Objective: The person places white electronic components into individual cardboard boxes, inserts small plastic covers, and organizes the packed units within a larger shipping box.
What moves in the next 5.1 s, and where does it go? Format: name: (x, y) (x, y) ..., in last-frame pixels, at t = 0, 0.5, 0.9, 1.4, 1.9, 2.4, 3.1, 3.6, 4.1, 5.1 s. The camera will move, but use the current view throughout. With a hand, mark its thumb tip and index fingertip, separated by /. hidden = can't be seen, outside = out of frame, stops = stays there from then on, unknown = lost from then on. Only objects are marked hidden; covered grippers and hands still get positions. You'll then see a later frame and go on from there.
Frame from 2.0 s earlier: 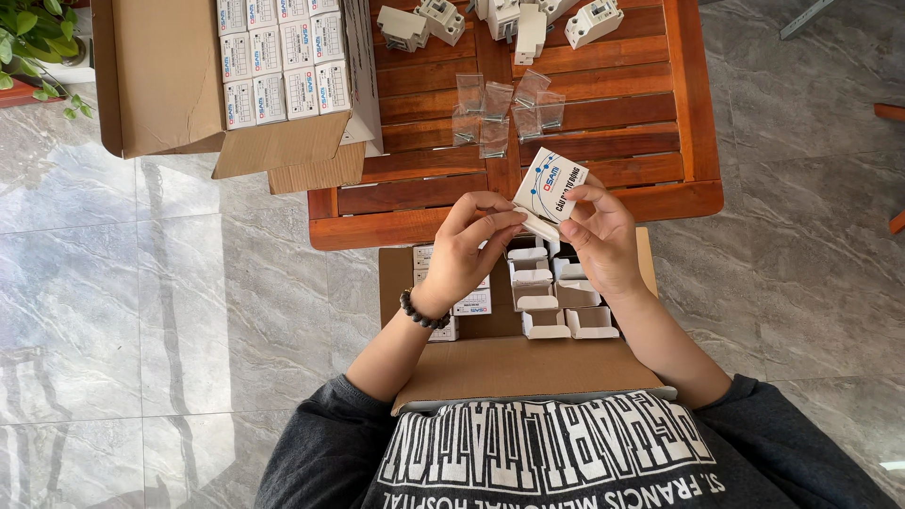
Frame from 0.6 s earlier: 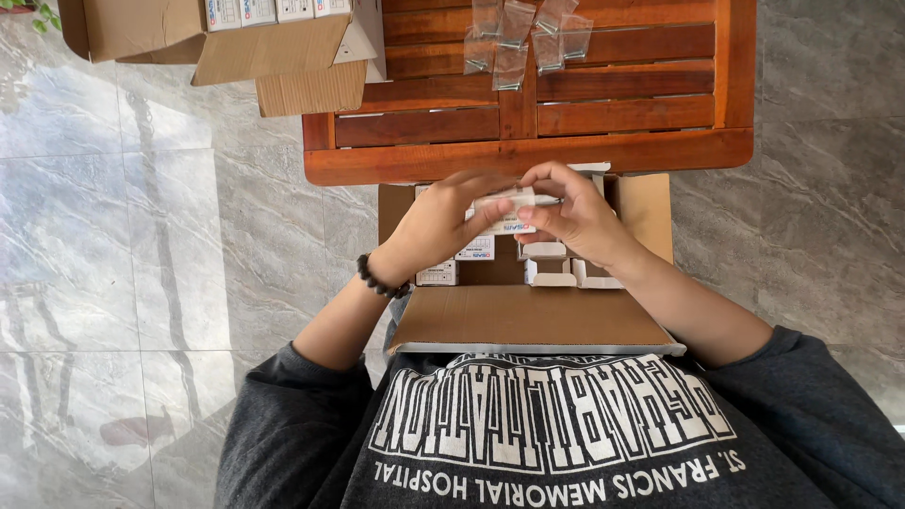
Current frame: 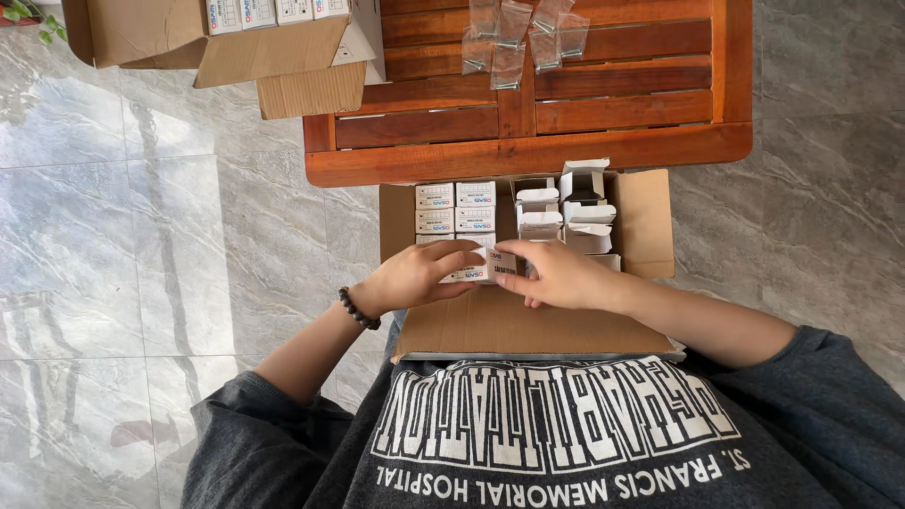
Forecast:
small white printed product box: (534, 191) (534, 191) (534, 191) (534, 191) (534, 191) (544, 190) (541, 78) (531, 105) (530, 129) (530, 129)
small clear bag of screws: (477, 54) (477, 54) (477, 54) (477, 54) (477, 54) (477, 54) (477, 54) (477, 54) (478, 57) (543, 57)
left hand: (470, 284)/(484, 262) (473, 274)/(481, 270) (528, 278)/(548, 258) (539, 273)/(548, 273) (540, 263)/(545, 252) (541, 218)/(547, 197) (520, 113)/(523, 102) (537, 164)/(531, 167) (479, 88)/(478, 62) (532, 104)/(538, 100)
right hand: (500, 279)/(501, 251) (566, 252)/(560, 221) (595, 272)/(575, 227) (596, 284)/(577, 247) (594, 284)/(580, 253) (583, 285)/(575, 247) (585, 247)/(574, 212) (546, 211)/(551, 171) (566, 228)/(569, 186) (560, 72)/(538, 68)

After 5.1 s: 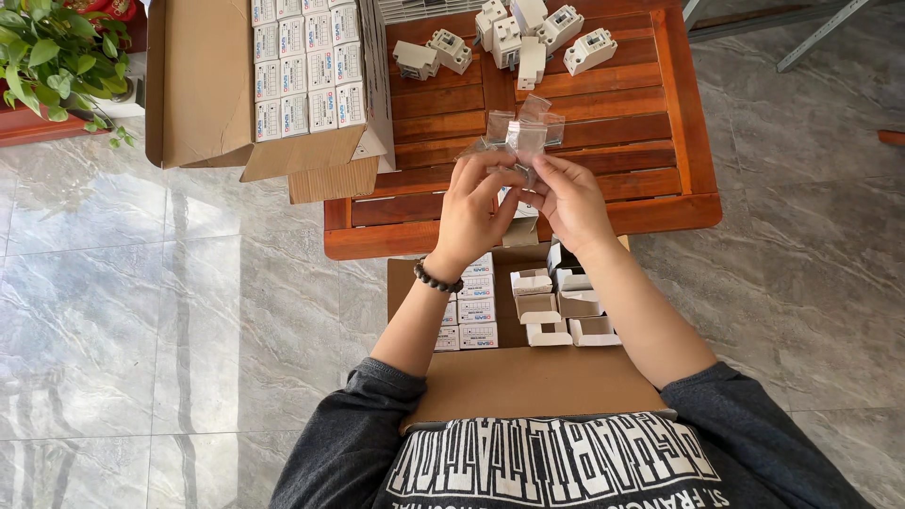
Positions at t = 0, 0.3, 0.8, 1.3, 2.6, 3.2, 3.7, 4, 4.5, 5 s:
small white printed product box: (520, 216) (520, 216) (520, 216) (520, 216) (520, 216) (520, 216) (520, 216) (520, 216) (512, 198) (508, 196)
small clear bag of screws: (525, 147) (514, 186) (533, 190) (528, 188) (527, 192) (520, 206) (515, 198) (505, 179) (488, 173) (448, 168)
small clear bag of screws: (491, 144) (486, 159) (494, 161) (472, 154) stops
left hand: (517, 184)/(521, 181) (506, 178)/(500, 161) (507, 194)/(495, 149) (515, 219)/(526, 202) (514, 211)/(520, 204) (513, 215)/(516, 207) (506, 196)/(502, 197) (499, 183)/(496, 172) (479, 175)/(477, 168) (442, 156)/(447, 154)
right hand: (540, 158)/(522, 155) (529, 182)/(513, 181) (537, 189)/(522, 184) (541, 182)/(521, 180) (530, 199)/(521, 194) (528, 206)/(522, 195) (530, 201)/(520, 194) (537, 181)/(530, 175) (524, 225)/(529, 212) (524, 227)/(527, 215)

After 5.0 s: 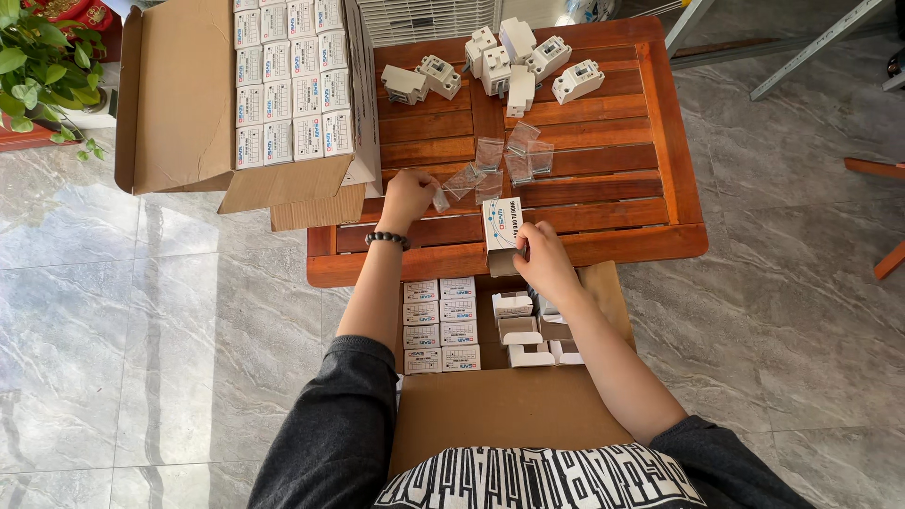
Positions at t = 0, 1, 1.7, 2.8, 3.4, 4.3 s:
small white printed product box: (502, 229) (511, 228) (510, 231) (517, 255) stops
white circuit breaker: (495, 71) (508, 67) (495, 110) (533, 225) (531, 218) (522, 228)
left hand: (434, 186)/(439, 184) (497, 85)/(519, 62) (485, 131)/(479, 101) (516, 250)/(506, 213) (502, 245)/(488, 201) (497, 250)/(489, 213)
right hand: (518, 261)/(522, 250) (524, 262)/(528, 249) (514, 266)/(528, 254) (542, 252)/(559, 202) (547, 243)/(561, 203) (544, 254)/(557, 207)

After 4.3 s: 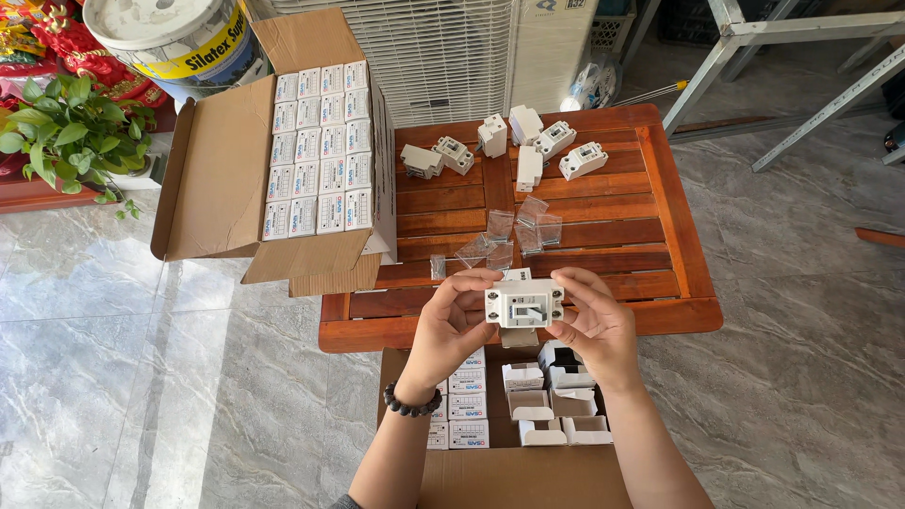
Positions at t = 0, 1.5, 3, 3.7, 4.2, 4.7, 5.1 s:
small white printed product box: (519, 328) (517, 328) (518, 319) (516, 316) (510, 319) (510, 301) (513, 301)
white circuit breaker: (523, 304) (499, 271) (498, 304) (507, 302) (503, 306) (512, 286) (512, 286)
small clear bag of screws: (438, 266) (438, 266) (438, 266) (438, 266) (438, 266) (438, 266) (501, 274)
left hand: (501, 321)/(492, 286) (489, 292)/(469, 268) (496, 318)/(493, 293) (501, 315)/(507, 300) (502, 324)/(504, 312) (444, 284)/(443, 274) (497, 292)/(491, 281)
right hand: (548, 326)/(559, 280) (543, 325)/(537, 319) (525, 339)/(529, 304) (526, 332)/(532, 306) (519, 329)/(522, 303) (520, 312)/(530, 283) (530, 311)/(531, 289)

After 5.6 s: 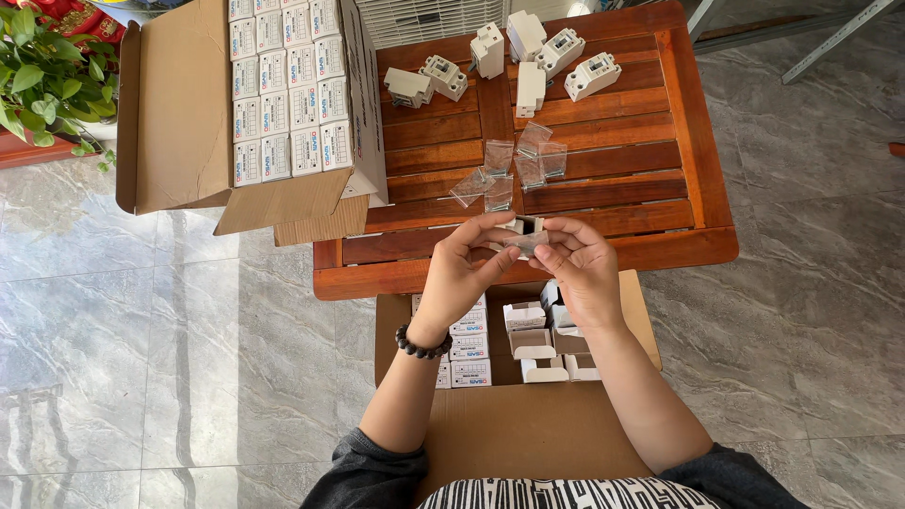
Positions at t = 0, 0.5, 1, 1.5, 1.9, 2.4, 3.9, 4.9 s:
small white printed product box: (520, 230) (520, 230) (520, 230) (520, 230) (517, 232) (523, 240) (515, 235) (504, 250)
small clear bag of screws: (525, 245) (534, 243) (522, 247) (528, 250) (518, 204) hidden hidden hidden
left hand: (515, 253)/(512, 217) (520, 249)/(522, 238) (516, 256)/(515, 239) (517, 249)/(524, 240) (505, 195)/(513, 192) (521, 227)/(530, 213) (498, 222)/(510, 210) (501, 269)/(502, 233)
right hand: (539, 248)/(546, 224) (541, 247)/(558, 254) (535, 254)/(531, 235) (535, 254)/(531, 243) (540, 234)/(532, 228) (525, 256)/(529, 246) (534, 224)/(527, 214) (527, 280)/(533, 253)

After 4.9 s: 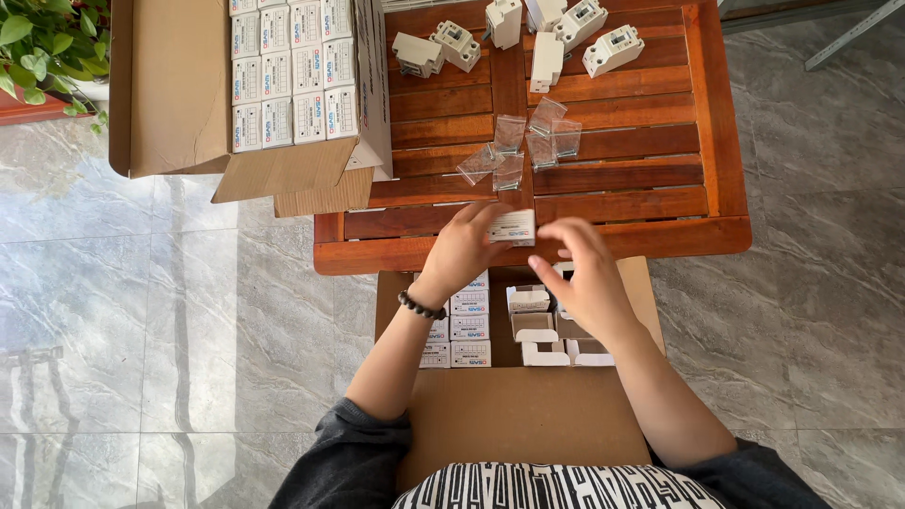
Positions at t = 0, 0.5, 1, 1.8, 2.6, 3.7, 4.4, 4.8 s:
small white printed product box: (511, 228) (505, 275) (502, 277) (530, 272) stops
shallow brown cardboard shipping box: (513, 346) (513, 346) (513, 346) (538, 377) (532, 389) (536, 342) stops
left hand: (507, 247)/(510, 209) (498, 286)/(505, 248) (496, 292)/(512, 275) (410, 300)/(379, 271) (403, 329)/(393, 325) (591, 23)/(570, 19) outside/(547, 12) (541, 19)/(546, 31)
right hand: (534, 258)/(542, 231) (532, 330)/(527, 316) (534, 327)/(534, 327) (643, 337)/(714, 306) (635, 315)/(671, 307) (647, 293)/(654, 280) (648, 286)/(651, 274) (648, 274)/(673, 263)

